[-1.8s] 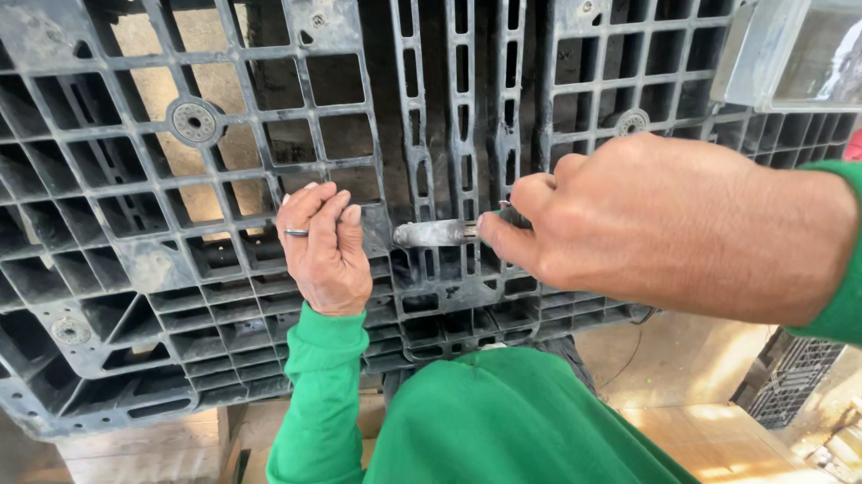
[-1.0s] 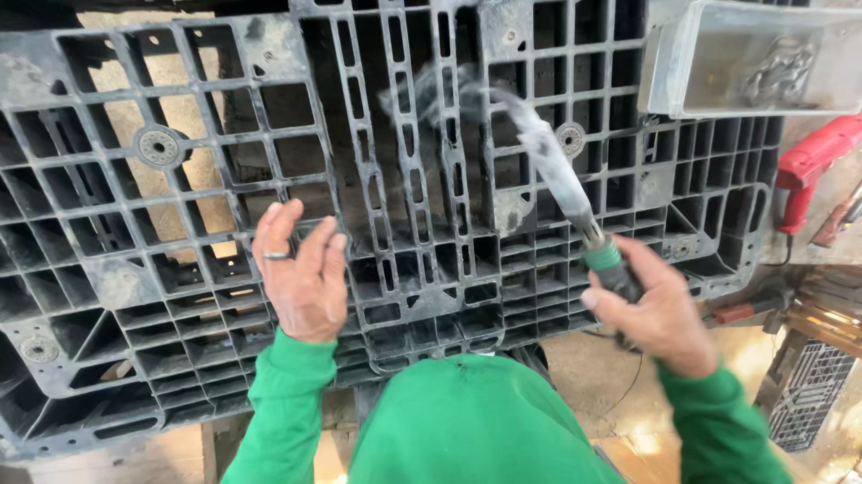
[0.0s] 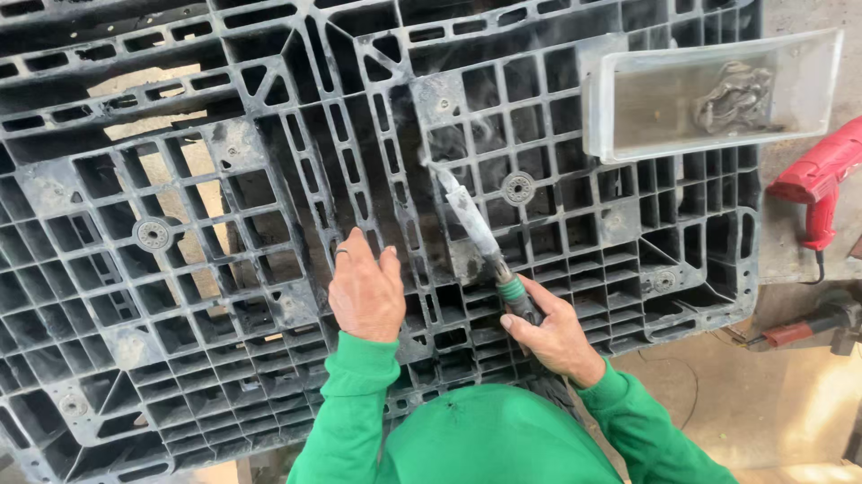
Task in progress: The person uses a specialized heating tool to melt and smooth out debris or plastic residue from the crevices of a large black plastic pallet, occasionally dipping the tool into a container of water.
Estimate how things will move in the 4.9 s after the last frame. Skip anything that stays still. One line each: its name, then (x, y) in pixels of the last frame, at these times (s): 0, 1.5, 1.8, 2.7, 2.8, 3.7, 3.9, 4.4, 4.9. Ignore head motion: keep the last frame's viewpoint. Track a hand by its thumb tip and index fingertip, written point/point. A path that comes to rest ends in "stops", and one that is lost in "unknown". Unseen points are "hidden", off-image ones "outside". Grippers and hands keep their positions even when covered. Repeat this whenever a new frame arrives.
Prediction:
green-handled soldering iron: (496, 262) (492, 273) (522, 282) (781, 296) (776, 288) (774, 282) (757, 274) (679, 283) (625, 256)
large black plastic pallet: (364, 202) (364, 202) (364, 202) (474, 225) (472, 230) (463, 277) (443, 283) (397, 270) (333, 287)
left hand: (390, 251)/(356, 232) (429, 258)/(397, 236) (434, 270)/(410, 243) (634, 349)/(638, 315) (629, 350)/(632, 315) (685, 412)/(692, 358) (716, 404)/(722, 374) (568, 357)/(553, 345) (464, 356)/(446, 337)
right hand: (506, 320)/(506, 278) (511, 331)/(501, 292) (529, 350)/(528, 302) (751, 341)/(757, 317) (742, 341)/(745, 318) (737, 331)/(739, 310) (725, 325)/(727, 304) (686, 333)/(695, 304) (644, 299)/(648, 267)

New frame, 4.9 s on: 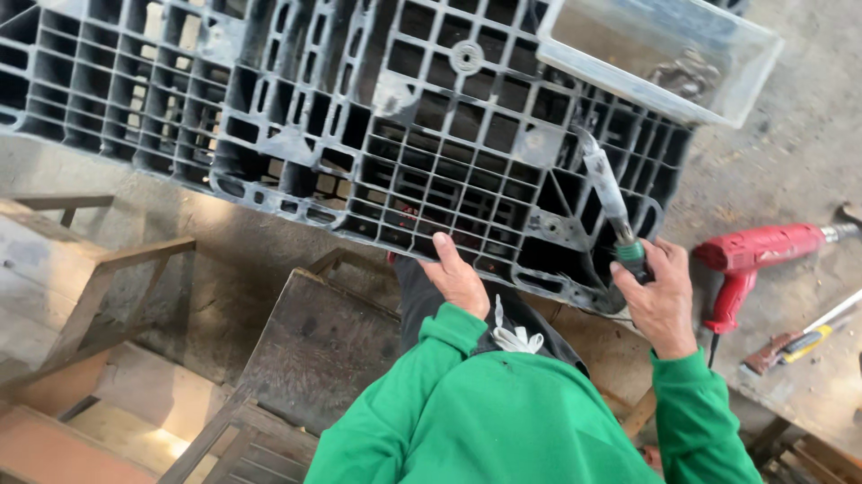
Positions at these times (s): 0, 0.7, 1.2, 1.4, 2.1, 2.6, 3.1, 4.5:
green-handled soldering iron: (620, 222) (568, 234) (523, 214) (526, 214) (742, 131) (680, 46) (672, 54) (679, 104)
large black plastic pallet: (357, 121) (389, 90) (431, 51) (438, 51) (430, 51) (432, 65) (483, 44) (505, 17)
clear plastic water tub with rag: (660, 51) (660, 51) (660, 51) (660, 51) (660, 51) (660, 51) (660, 51) (554, 77)
left hand: (438, 237)/(427, 225) (411, 202)/(393, 190) (368, 116)/(353, 123) (371, 110)/(361, 110) (593, 222)/(567, 173) (585, 209)/(560, 186) (590, 204)/(566, 182) (546, 59)/(544, 37)
right hand: (616, 268)/(634, 240) (579, 277)/(595, 250) (547, 254)/(550, 225) (550, 254)/(548, 223) (714, 178)/(732, 160) (679, 110)/(686, 90) (683, 107)/(691, 91) (653, 151)/(660, 139)

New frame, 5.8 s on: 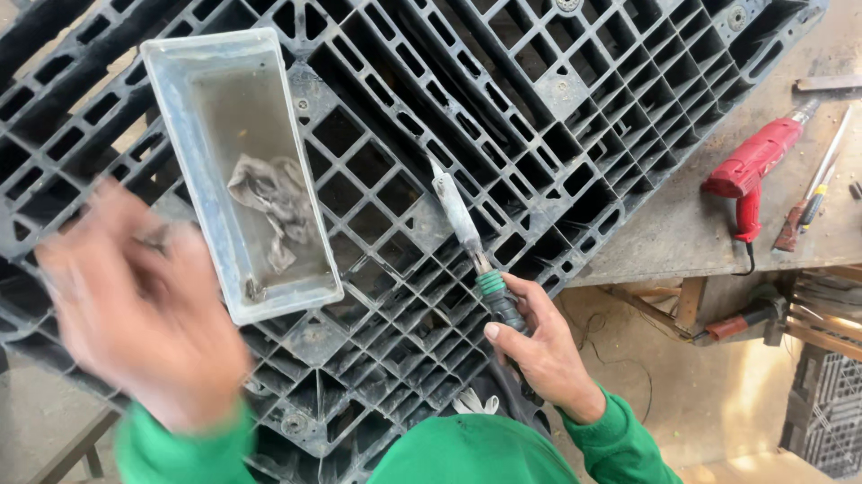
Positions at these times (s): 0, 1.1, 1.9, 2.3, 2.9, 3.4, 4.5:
green-handled soldering iron: (477, 253) (437, 256) (437, 256) (434, 254) stops
left hand: (166, 230)/(135, 206) (428, 283)/(485, 290) (432, 282)/(486, 293) (431, 280)/(481, 292) (430, 282)/(481, 295) (429, 277)/(481, 290) (440, 281)/(476, 281)
right hand: (491, 329)/(497, 280) (455, 345)/(460, 286) (456, 345)/(464, 285) (456, 340)/(462, 285) (451, 344)/(458, 291) (451, 344)/(460, 288) (454, 339)/(468, 274)

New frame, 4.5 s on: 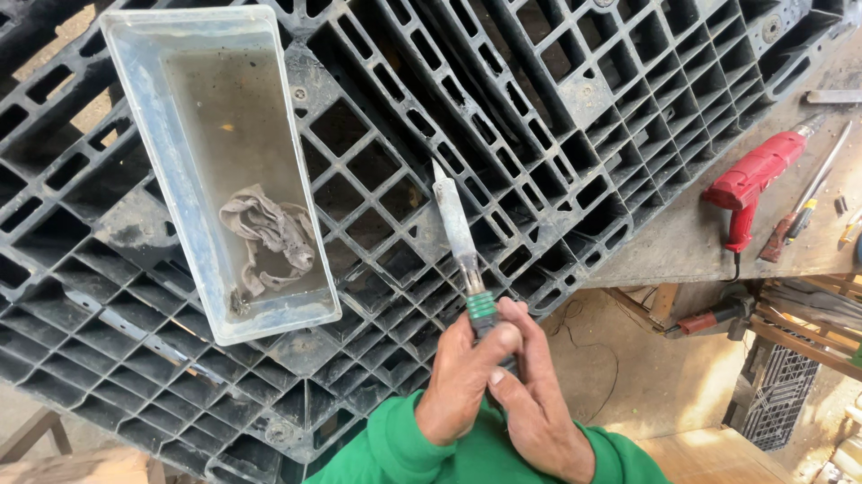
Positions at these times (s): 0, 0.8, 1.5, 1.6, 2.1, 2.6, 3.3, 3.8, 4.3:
green-handled soldering iron: (473, 280) (486, 270) (496, 245) (496, 242) (504, 238) (496, 241) (494, 245) (482, 244) (476, 249)
left hand: (491, 318)/(520, 312) (506, 296)/(525, 312) (513, 265)/(536, 283) (516, 265)/(537, 287) (531, 258)/(550, 283) (518, 255)/(540, 282) (520, 261)/(545, 292) (502, 259)/(525, 287) (493, 266)/(517, 286)
right hand: (498, 373)/(510, 303) (494, 107)/(472, 63) (500, 103)/(473, 67) (498, 106)/(472, 69) (495, 97)/(467, 62) (491, 99)/(463, 61) (491, 98)/(462, 63) stops

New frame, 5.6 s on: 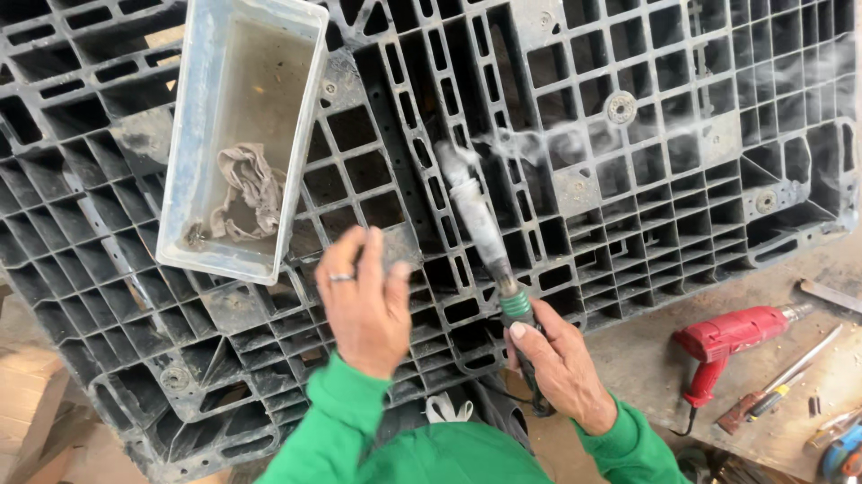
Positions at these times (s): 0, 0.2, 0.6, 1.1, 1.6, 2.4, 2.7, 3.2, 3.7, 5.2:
green-handled soldering iron: (501, 272) (469, 272) (465, 249) (462, 239) (464, 240) (490, 137) (477, 85) (443, 136) (418, 152) (421, 94)
left hand: (403, 263)/(374, 229) (374, 231)/(347, 196) (372, 221)/(342, 185) (370, 216)/(339, 178) (371, 211)/(337, 171) (373, 182)/(310, 143) (386, 158)/(324, 121) (376, 158)/(323, 124) (373, 164)/(327, 127) (378, 155)/(331, 122)
right hand: (515, 327)/(504, 315) (498, 320)/(493, 274) (491, 289)/(486, 248) (490, 282)/(484, 240) (492, 278)/(476, 250) (531, 201)/(520, 127) (555, 115)/(501, 67) (464, 203)/(457, 151) (422, 207)/(427, 170) (457, 173)/(444, 91)

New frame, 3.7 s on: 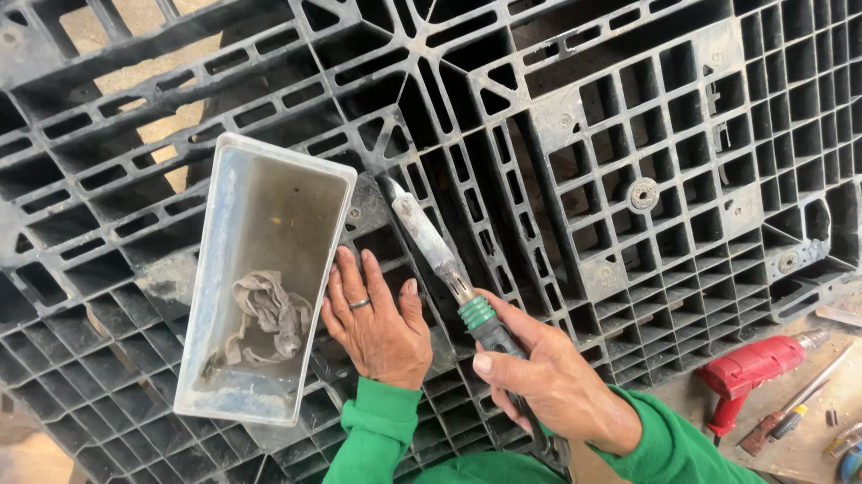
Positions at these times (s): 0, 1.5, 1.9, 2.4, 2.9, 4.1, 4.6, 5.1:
green-handled soldering iron: (463, 290) (470, 252) (465, 249) (496, 258) (475, 245) (482, 269) (472, 260) (472, 250)
clear plastic water tub with rag: (265, 278) (265, 278) (265, 278) (265, 278) (265, 278) (232, 264) (220, 269) (220, 269)
left hand: (412, 284)/(365, 252) (416, 273)/(367, 245) (415, 271)/(367, 243) (384, 282)/(383, 262) (371, 277)/(356, 256) (364, 245)/(338, 225) (356, 243)/(336, 225) (347, 250)/(336, 231)
right hand: (479, 362)/(469, 296) (514, 336)/(492, 247) (504, 330)/(484, 247) (520, 333)/(514, 259) (503, 321)/(498, 246) (514, 311)/(490, 309) (507, 301)/(482, 259) (506, 291)/(479, 255)

